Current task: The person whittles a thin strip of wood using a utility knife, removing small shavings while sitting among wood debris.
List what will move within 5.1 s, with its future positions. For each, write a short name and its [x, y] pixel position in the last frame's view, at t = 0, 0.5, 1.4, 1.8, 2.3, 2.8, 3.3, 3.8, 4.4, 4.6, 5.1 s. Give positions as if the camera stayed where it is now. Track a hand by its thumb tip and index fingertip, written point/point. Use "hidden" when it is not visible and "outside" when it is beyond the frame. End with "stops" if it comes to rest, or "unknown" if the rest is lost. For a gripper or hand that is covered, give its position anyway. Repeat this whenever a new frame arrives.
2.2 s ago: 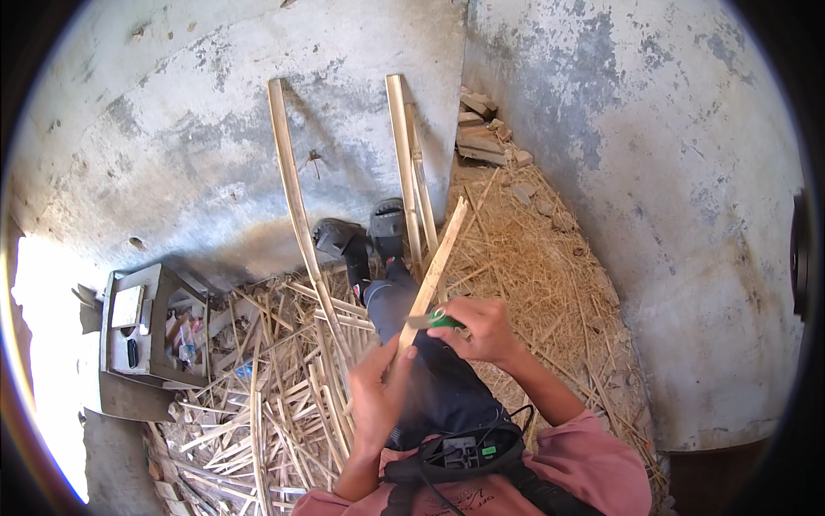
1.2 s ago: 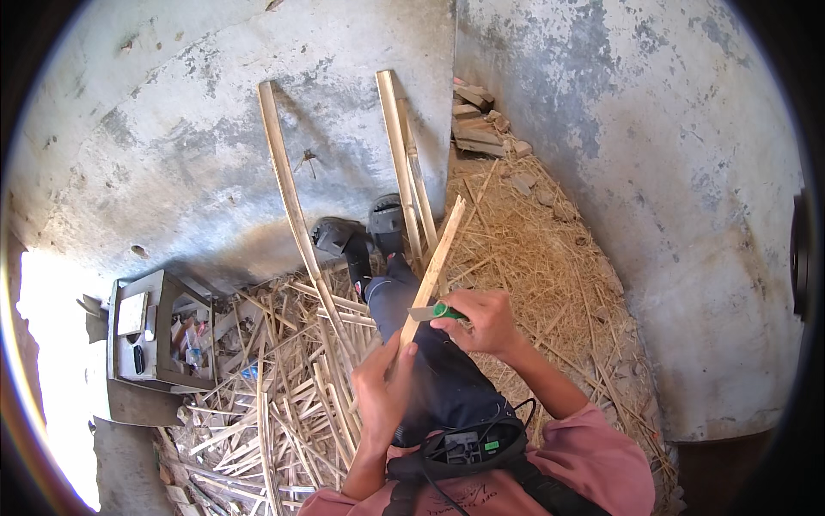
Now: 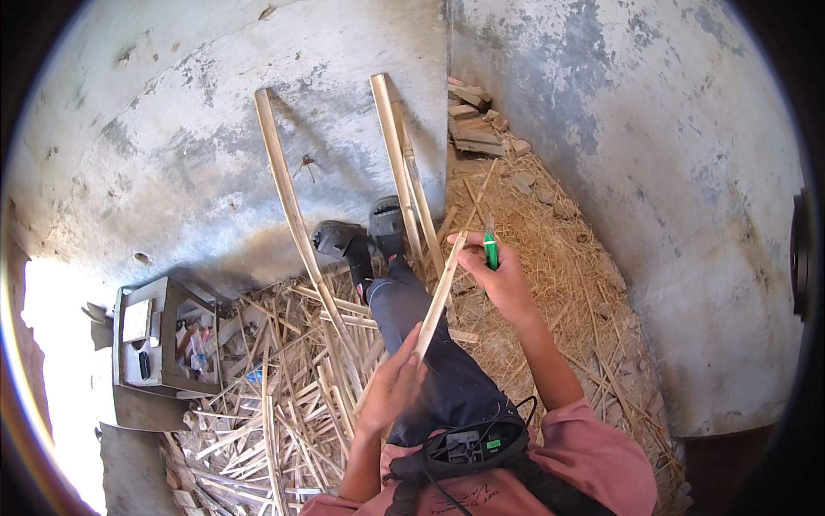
thin wooden strip: [428, 329] [438, 327] [433, 275] [440, 273] [426, 278] [436, 334] [449, 302] [446, 285] [439, 288] [445, 342] [367, 327]
green utility knife: [491, 249] [503, 243] [534, 231] [444, 321] [449, 289] [477, 278] [501, 267] [494, 288] [453, 309] hidden hidden
left hand: [416, 361]/[417, 327] [423, 361]/[431, 335] [398, 371]/[408, 357] [412, 354]/[405, 326] [405, 363]/[395, 340] [407, 407]/[392, 384] [423, 368]/[408, 340] [431, 339]/[414, 310] [424, 344]/[416, 326] [422, 386]/[420, 375] [362, 378]/[380, 388]
right hand: [460, 254]/[452, 238] [470, 244]/[468, 229] [528, 223]/[518, 212] [433, 334]/[441, 315] [442, 302]/[451, 284] [565, 168]/[554, 182] [469, 273]/[465, 269] [468, 288]/[465, 270] [444, 318]/[454, 299] [557, 199]/[553, 207] [503, 373]/[513, 378]

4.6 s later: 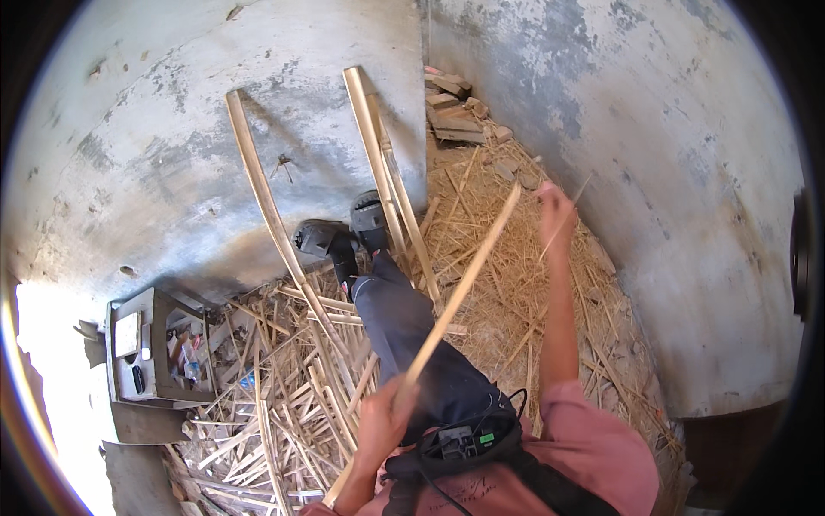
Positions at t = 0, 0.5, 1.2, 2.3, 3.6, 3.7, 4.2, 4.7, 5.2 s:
thin wooden strip: [433, 339] [354, 327] [372, 320] [374, 285] [354, 270] [355, 272] [382, 255] [397, 262] [379, 287]
green utility knife: hidden hidden hidden [576, 257] hidden hidden [434, 291] [440, 299] [445, 298]
left hand: [412, 385]/[410, 374] [352, 379]/[371, 388] [356, 370]/[379, 385] [396, 342]/[376, 340] [374, 326]/[365, 323] [374, 326]/[365, 322] [393, 331]/[386, 332] [400, 348]/[394, 342] [397, 336]/[394, 343]
right hand: [543, 188]/[538, 196] [495, 363]/[506, 368] [500, 382]/[507, 374] [562, 253]/[561, 244] [461, 344]/[446, 334] [463, 346]/[447, 336] [472, 357]/[452, 349] [473, 357]/[454, 350] [470, 344]/[450, 339]

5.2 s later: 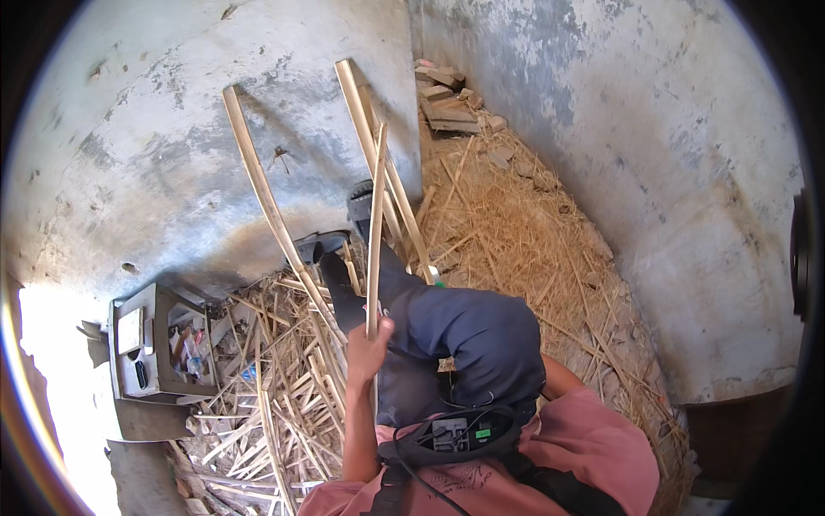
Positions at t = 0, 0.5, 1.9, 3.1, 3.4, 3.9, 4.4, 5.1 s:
thin wooden strip: [373, 271] [318, 270] [392, 259] [427, 241] [429, 245] [420, 252] [417, 254] [414, 262]
green utility knife: [436, 277] [433, 264] [549, 210] [434, 287] [436, 287] [429, 286] [433, 274] [453, 258]
left hand: [391, 319]/[389, 327] [344, 305]/[354, 314] [388, 303]/[382, 306] [405, 308]/[396, 307] [405, 312]/[398, 315] [394, 317]/[392, 327] [391, 323]/[390, 329] [388, 323]/[409, 336]
right hand: [461, 322]/[442, 318] [456, 312]/[436, 311] [528, 204]/[520, 195] [423, 299]/[434, 280] [426, 298]/[439, 279] [421, 298]/[435, 277] [425, 278]/[437, 261] [439, 265]/[446, 250]

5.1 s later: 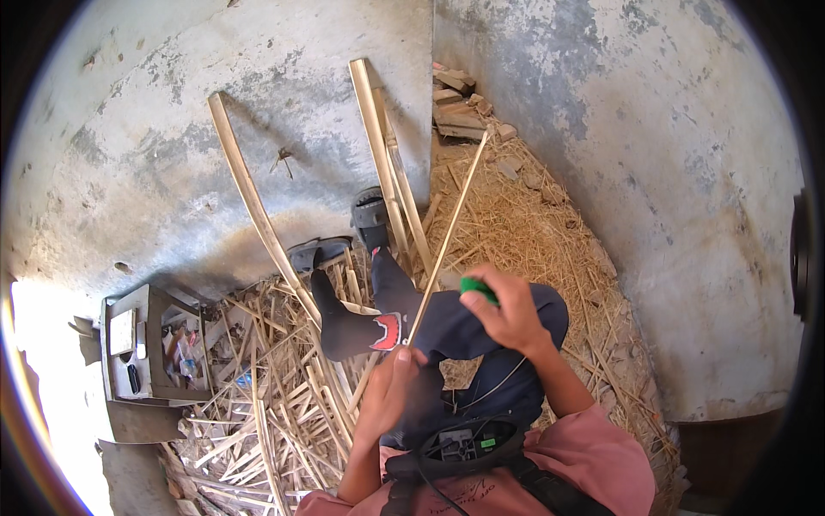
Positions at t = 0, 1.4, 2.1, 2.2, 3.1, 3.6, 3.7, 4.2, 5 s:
thin wooden strip: [431, 286] [426, 287] [438, 285] [439, 285] [423, 316] [414, 318] [415, 307] [449, 283] [437, 268]
green utility knife: [474, 288] [494, 279] [442, 326] [444, 325] [480, 262] [511, 230] [491, 252] [501, 236] [440, 327]
left hand: [401, 350]/[421, 362] [415, 351]/[401, 343] [425, 351]/[408, 339] [428, 351]/[410, 338] [410, 369]/[406, 362] [392, 361]/[419, 372] [392, 353]/[426, 369] [403, 359]/[438, 365] [398, 347]/[423, 345]
right hand: [460, 296]/[466, 278] [474, 284]/[485, 271] [430, 339]/[446, 318] [433, 336]/[448, 314] [470, 269]/[481, 256] [494, 233]/[496, 220] [472, 254]/[464, 238] [468, 234]/[457, 239] [430, 341]/[439, 320]

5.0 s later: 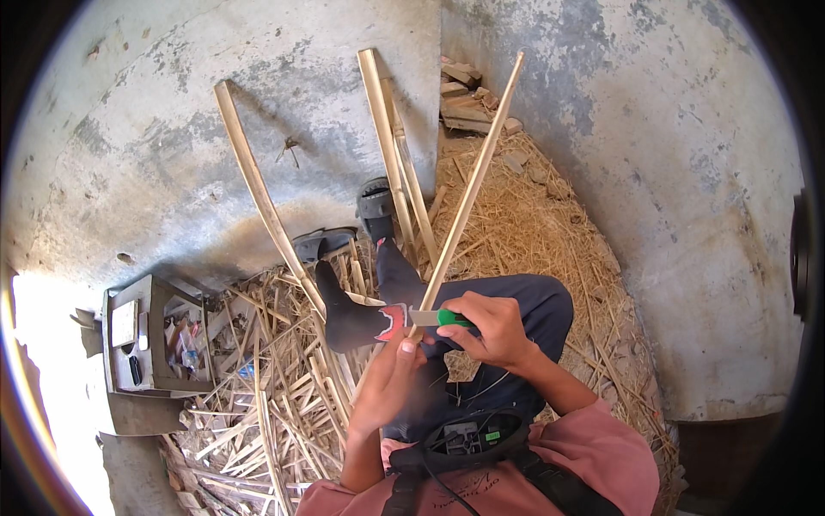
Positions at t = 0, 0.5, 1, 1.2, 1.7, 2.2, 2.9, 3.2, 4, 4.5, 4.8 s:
thin wooden strip: [445, 258] [441, 259] [438, 262] [440, 264] [446, 305] [443, 267] [451, 293] [433, 293] [444, 271] [452, 320] [436, 299]
green utility knife: [447, 317] [441, 324] [449, 306] [462, 282] [559, 193] [445, 323] [522, 223] [521, 234] [447, 313] [561, 180] [516, 224]
left hand: [405, 338]/[430, 336] [417, 340]/[408, 330] [414, 340]/[408, 334] [414, 342]/[407, 335] [418, 371]/[409, 362] [426, 346]/[403, 325] [433, 364]/[414, 342] [423, 361]/[403, 341] [428, 350]/[410, 327] [426, 386]/[417, 370] [405, 368]/[412, 341]
right hand: [437, 331]/[445, 311] [431, 337]/[441, 316] [438, 316]/[450, 298] [447, 299]/[461, 284] [541, 191]/[543, 193] [437, 336]/[447, 314] [511, 224]/[513, 220] [514, 238]/[510, 231] [437, 327]/[451, 306] [560, 179]/[553, 183] [511, 230]/[508, 221]

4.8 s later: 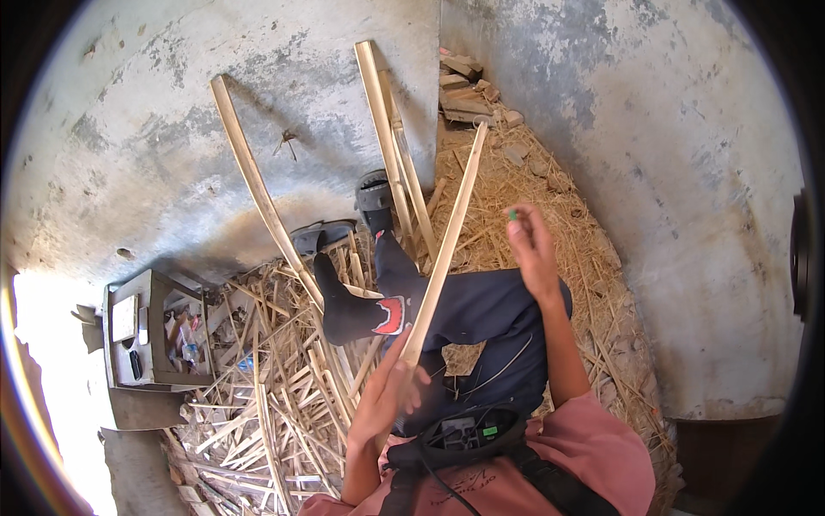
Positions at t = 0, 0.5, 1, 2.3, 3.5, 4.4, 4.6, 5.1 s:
thin wooden strip: [432, 293] [441, 267] [399, 258] [427, 260] [430, 271] [431, 318] [412, 333] [426, 274]
green utility knife: [514, 217] [468, 291] [510, 234] [442, 298] [450, 292] [525, 192] [599, 176] [532, 212]
left hand: [401, 362]/[408, 335] [406, 348]/[412, 319] [380, 342]/[393, 321] [397, 345]/[403, 322] [391, 359]/[399, 340] [395, 388]/[402, 372] [384, 404]/[389, 394] [386, 348]/[415, 357]
right hand: [509, 223]/[505, 213] [464, 277]/[450, 301] [515, 235]/[495, 239] [434, 310]/[433, 281] [442, 302]/[443, 277] [508, 190]/[515, 177] [589, 161]/[591, 168] [516, 217]/[509, 203]

